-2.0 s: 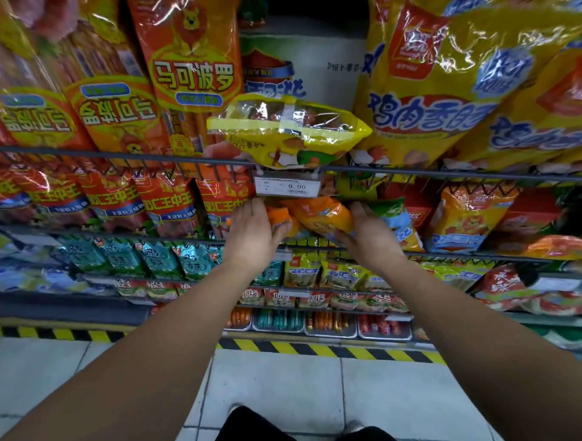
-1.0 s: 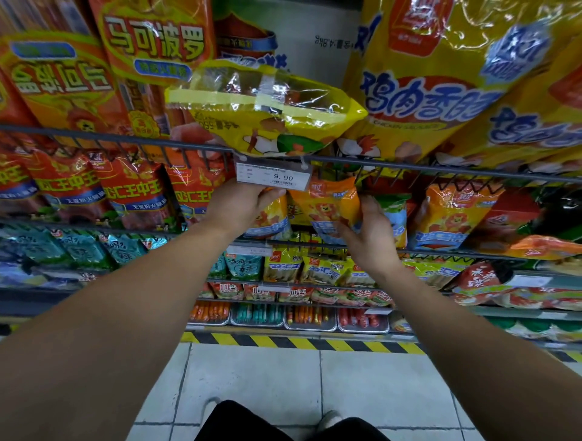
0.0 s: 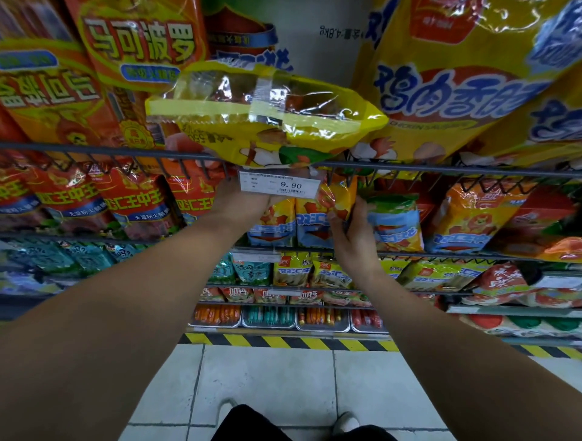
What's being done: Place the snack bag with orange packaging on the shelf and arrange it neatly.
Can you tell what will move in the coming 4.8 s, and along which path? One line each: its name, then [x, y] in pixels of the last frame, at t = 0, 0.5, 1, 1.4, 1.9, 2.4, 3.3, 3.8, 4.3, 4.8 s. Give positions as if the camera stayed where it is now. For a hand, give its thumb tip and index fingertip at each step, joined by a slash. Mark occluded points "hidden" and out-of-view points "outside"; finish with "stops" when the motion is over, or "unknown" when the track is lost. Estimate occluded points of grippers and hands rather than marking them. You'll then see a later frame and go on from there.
orange lion snack bag: [273, 221] [277, 226] [281, 230] [283, 222] [258, 219] [280, 220] [284, 224] [269, 214] stops
orange lion snack bag with green bottom: [394, 223] [394, 223] [394, 223] [394, 223] [394, 223] [394, 223] [394, 223] [394, 223] [409, 227] [442, 224]
right hand: [332, 212]/[339, 197] [334, 231]/[357, 191] [321, 253]/[324, 218] [317, 252]/[323, 215] [316, 256]/[321, 216] [287, 253]/[301, 208] [291, 235]/[296, 212] [344, 260]/[357, 242] [401, 232]/[444, 193] [417, 227]/[440, 197]

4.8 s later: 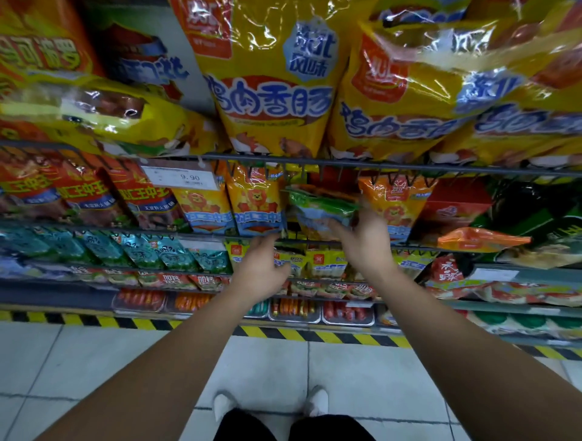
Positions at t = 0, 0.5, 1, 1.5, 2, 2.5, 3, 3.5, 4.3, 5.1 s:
orange lion snack bag with green bottom: [323, 211] [330, 219] [312, 241] [306, 216] [322, 211] [314, 201] [317, 200] [316, 203] stops
orange lion snack bag: [480, 240] [480, 240] [480, 240] [480, 240] [480, 240] [480, 240] [480, 240] [480, 240] [481, 223] [491, 210]
left hand: [291, 259]/[279, 228] [294, 244]/[271, 235] [276, 241]/[259, 222] [301, 218]/[293, 195] [318, 215]/[309, 187] [301, 209]/[292, 187] [316, 219]/[305, 184] [316, 236]/[307, 200] [379, 237]/[360, 214] [377, 216]/[365, 218]
right hand: [323, 216]/[353, 189] [343, 232]/[344, 218] [335, 259]/[323, 251] [323, 259]/[356, 235] [325, 224]/[341, 212] [319, 209]/[336, 212] [322, 209]/[340, 211] [375, 242]/[383, 251] [460, 232]/[474, 219] [473, 211]/[495, 228]

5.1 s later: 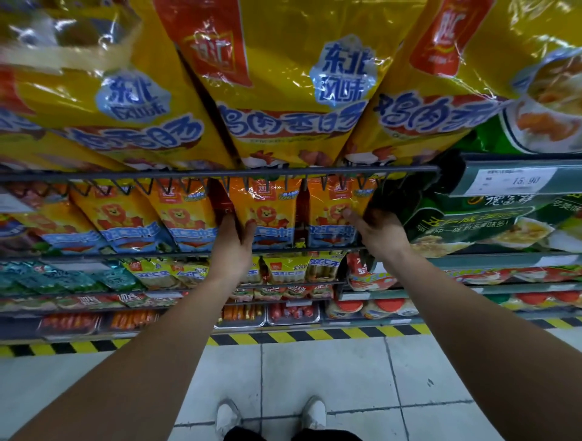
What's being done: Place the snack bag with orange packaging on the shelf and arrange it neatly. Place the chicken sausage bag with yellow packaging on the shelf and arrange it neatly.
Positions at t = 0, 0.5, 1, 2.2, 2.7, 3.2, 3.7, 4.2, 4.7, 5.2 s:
yellow chicken sausage bag: [23, 136] [23, 136] [23, 136] [23, 136] [23, 136] [23, 136] [23, 136] [23, 136] outside [5, 68]
yellow chicken sausage bag: [114, 105] [114, 105] [114, 105] [115, 66] [116, 29] [126, 41] [112, 50] [136, 61] stops
yellow chicken sausage bag: [286, 91] [286, 91] [286, 91] [290, 66] [278, 42] [282, 49] [279, 52] [289, 58] stops
yellow chicken sausage bag: [436, 91] [436, 91] [436, 91] [459, 49] [435, 38] [434, 41] [437, 41] [397, 68] stops
left hand: [253, 222]/[246, 224] [250, 227]/[242, 239] [249, 240]/[231, 212] [249, 135]/[202, 28] [258, 93]/outside [251, 114]/outside [203, 163]/[158, 51] [18, 216]/outside outside outside
right hand: [347, 209]/[365, 225] [346, 208]/[366, 207] [354, 231]/[364, 233] [308, 135]/[345, 27] [288, 92]/outside [287, 99]/outside [309, 135]/[344, 22] [102, 164]/[97, 82] outside outside

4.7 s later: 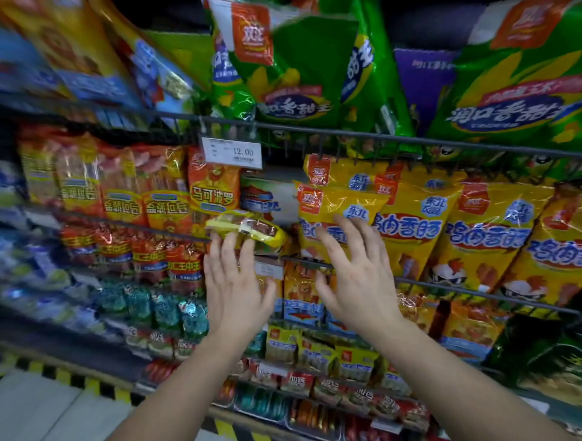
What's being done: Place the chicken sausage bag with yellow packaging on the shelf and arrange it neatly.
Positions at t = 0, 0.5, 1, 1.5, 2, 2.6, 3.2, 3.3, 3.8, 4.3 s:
yellow chicken sausage bag: [249, 231] [271, 210] [267, 209] [254, 213] [238, 205] [233, 206] [269, 208] [271, 211] [268, 208] [264, 206]
yellow chicken sausage bag: [338, 223] [341, 218] [340, 213] [342, 213] [349, 216] [362, 218] stops
left hand: [268, 278]/[246, 245] [281, 236]/[269, 191] [294, 217]/[263, 189] [273, 205]/[234, 190] [221, 181]/[185, 187] [194, 189]/[199, 202] [228, 213]/[242, 239] [232, 217]/[237, 231] [258, 230]/[253, 208] [259, 230]/[256, 208]
right hand: [321, 268]/[324, 229] [324, 254]/[330, 210] [327, 238]/[330, 209] [322, 236]/[330, 211] [292, 241]/[298, 216] [247, 223]/[285, 191] [259, 207]/[272, 174] [264, 208]/[274, 176] [260, 198]/[274, 160] [269, 198]/[271, 160]

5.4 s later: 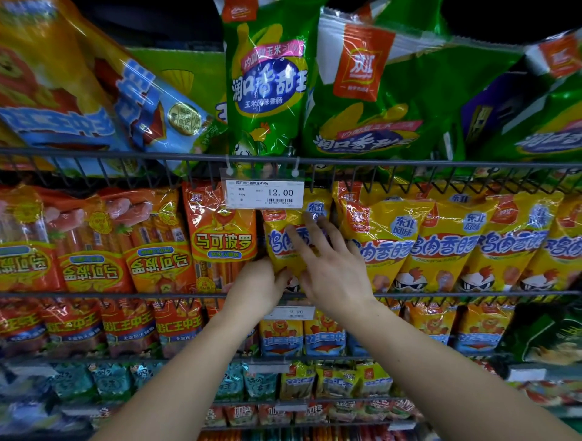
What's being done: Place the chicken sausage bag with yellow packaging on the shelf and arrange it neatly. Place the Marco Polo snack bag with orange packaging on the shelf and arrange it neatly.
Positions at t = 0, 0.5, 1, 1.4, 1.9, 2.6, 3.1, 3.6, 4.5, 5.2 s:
orange Marco Polo sausage bag: [155, 246] [155, 246] [155, 246] [155, 246] [155, 246] [155, 246] [155, 246] [152, 251] [151, 249] [167, 266]
left hand: [289, 268]/[282, 265] [289, 276]/[292, 224] [294, 269]/[299, 219] [273, 258]/[284, 219] [227, 269]/[230, 231] [158, 269]/[128, 209] [125, 273]/[123, 221] [97, 285]/[103, 241] [114, 291]/[96, 241] [94, 280]/[106, 257]
right hand: [301, 273]/[295, 227] [308, 276]/[296, 247] [322, 278]/[317, 258] [310, 266]/[306, 232] [302, 252]/[298, 229] [210, 264]/[209, 228] [129, 254]/[112, 181] [132, 266]/[139, 203] [111, 241]/[172, 204] [154, 249]/[215, 243]

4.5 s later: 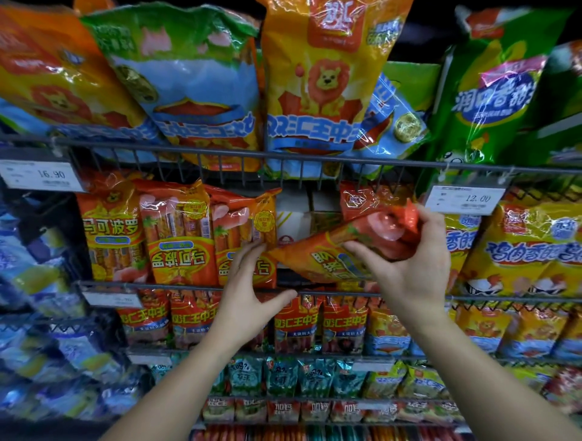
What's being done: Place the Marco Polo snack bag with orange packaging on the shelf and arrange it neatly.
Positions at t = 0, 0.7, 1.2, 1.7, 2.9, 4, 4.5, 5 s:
orange Marco Polo sausage bag: [346, 247] [339, 264] [310, 244] [323, 234] [313, 230] [320, 225] stops
orange Marco Polo sausage bag: [244, 235] [244, 235] [244, 235] [244, 235] [244, 235] [244, 235] [241, 245] [241, 250]
left hand: [297, 286]/[267, 238] [297, 275]/[283, 253] [298, 232]/[283, 203] [317, 224]/[309, 196] [315, 212]/[270, 179] [245, 266]/[212, 243] [223, 280]/[201, 240] [215, 284]/[200, 237]
right hand: [346, 240]/[398, 206] [378, 248]/[400, 244] [359, 277]/[365, 269] [357, 263]/[357, 253] [314, 275]/[311, 234] [270, 259]/[268, 222] [222, 226]/[222, 174] [222, 240]/[234, 196]

